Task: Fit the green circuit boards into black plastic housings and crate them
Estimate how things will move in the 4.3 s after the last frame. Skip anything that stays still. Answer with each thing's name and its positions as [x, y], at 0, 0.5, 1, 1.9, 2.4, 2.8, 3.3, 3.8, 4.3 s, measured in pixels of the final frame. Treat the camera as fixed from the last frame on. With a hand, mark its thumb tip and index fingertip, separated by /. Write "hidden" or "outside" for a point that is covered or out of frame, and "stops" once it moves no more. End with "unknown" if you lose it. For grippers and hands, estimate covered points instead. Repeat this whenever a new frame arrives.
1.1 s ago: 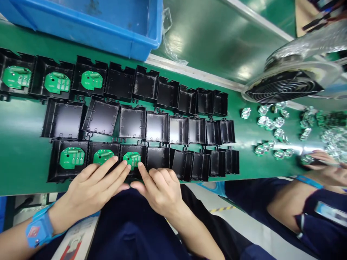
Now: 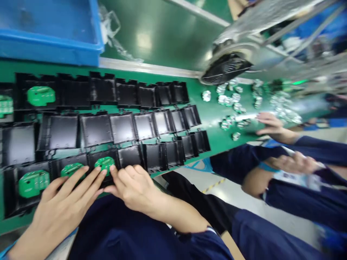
round green circuit board: [236, 136] [236, 136] [236, 136] [245, 132] [204, 140] [155, 195] [137, 184] [132, 166] [130, 163]
right hand: [104, 190]/[111, 166] [244, 148]/[232, 143] [257, 132]/[248, 134] [272, 139]/[253, 139] [224, 145]/[207, 144] [176, 197]/[165, 179] [149, 177]/[145, 171] [140, 162]/[135, 159] [137, 159]/[133, 157]

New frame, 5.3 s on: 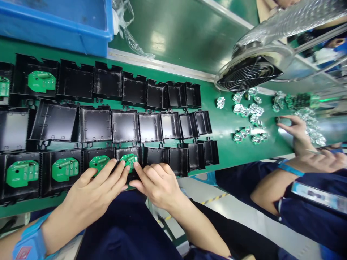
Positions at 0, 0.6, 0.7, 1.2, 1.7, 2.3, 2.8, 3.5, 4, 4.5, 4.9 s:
round green circuit board: [220, 103] [220, 103] [220, 103] [220, 103] [220, 103] [232, 95] [238, 154] [157, 166] [153, 164] stops
right hand: [131, 183]/[134, 163] [127, 187]/[134, 165] [142, 183]/[146, 164] [266, 150]/[249, 145] [256, 146]/[242, 142] [259, 148]/[245, 143] [280, 168]/[235, 155] [172, 166]/[165, 161] [164, 160]/[159, 159] [163, 160]/[159, 157] [164, 172]/[165, 159]

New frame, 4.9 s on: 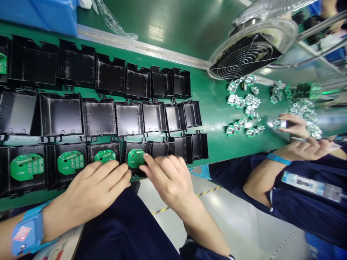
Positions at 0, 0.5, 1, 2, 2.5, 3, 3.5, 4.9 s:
round green circuit board: [231, 130] [231, 130] [231, 130] [231, 130] [231, 130] [231, 130] [231, 126] [192, 159]
left hand: [124, 181]/[130, 172] [123, 177]/[136, 164] stops
right hand: [142, 167]/[144, 154] [136, 176]/[143, 159] [135, 176]/[142, 157] [186, 152]/[191, 142] [247, 139]/[242, 134] [254, 141]/[245, 136] [241, 135]/[239, 131] [204, 182]/[203, 185]

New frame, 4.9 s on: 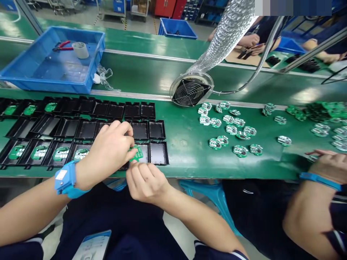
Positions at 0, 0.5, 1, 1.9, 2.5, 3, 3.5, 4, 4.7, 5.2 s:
round green circuit board: [136, 153] [121, 157] [124, 157] [122, 155] [123, 156] [123, 157] [123, 153] hidden hidden hidden
round green circuit board: [215, 144] [215, 144] [215, 144] [215, 144] [215, 144] [215, 144] [215, 144] [215, 144] [219, 141] [209, 146]
left hand: [134, 147]/[129, 148] [119, 152]/[120, 150] [121, 150]/[122, 149] [118, 158]/[118, 149] [116, 172]/[122, 160] [115, 171]/[122, 159] unknown
right hand: [131, 162]/[133, 167] [160, 164]/[156, 161] [158, 166]/[154, 161] [149, 169]/[147, 163] [121, 171]/[128, 157] [120, 170]/[128, 157] [115, 176]/[127, 157] [226, 154]/[221, 149] [226, 150]/[224, 144] [223, 149]/[214, 154]

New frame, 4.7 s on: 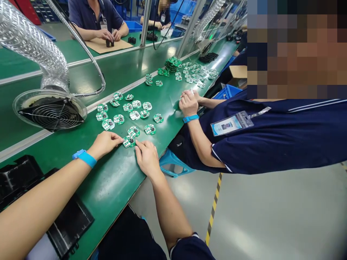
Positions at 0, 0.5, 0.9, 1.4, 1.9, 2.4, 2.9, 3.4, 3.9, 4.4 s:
round green circuit board: [129, 142] [104, 177] outside outside [42, 258] [43, 257] outside outside stops
left hand: [126, 139]/[122, 143] [83, 179]/[91, 179] outside outside outside [35, 258]/[33, 258] outside outside outside [53, 226]/[67, 210]
right hand: [136, 147]/[134, 141] [110, 175]/[114, 180] outside [85, 226]/[84, 217] [100, 217]/[91, 217] [101, 218]/[91, 218] outside outside/[47, 257] outside/[48, 256] [114, 188]/[110, 178]

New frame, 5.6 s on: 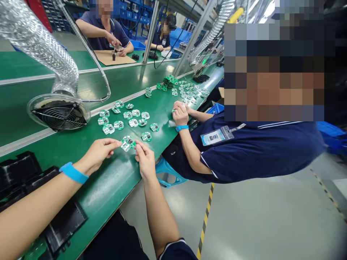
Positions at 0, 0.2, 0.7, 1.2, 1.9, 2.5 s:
round green circuit board: [127, 144] [118, 163] [53, 238] [63, 225] [66, 225] [70, 220]
left hand: [125, 144]/[120, 147] [111, 164]/[108, 169] outside/[5, 257] outside/[57, 253] outside/[59, 252] [59, 257]/[69, 228]

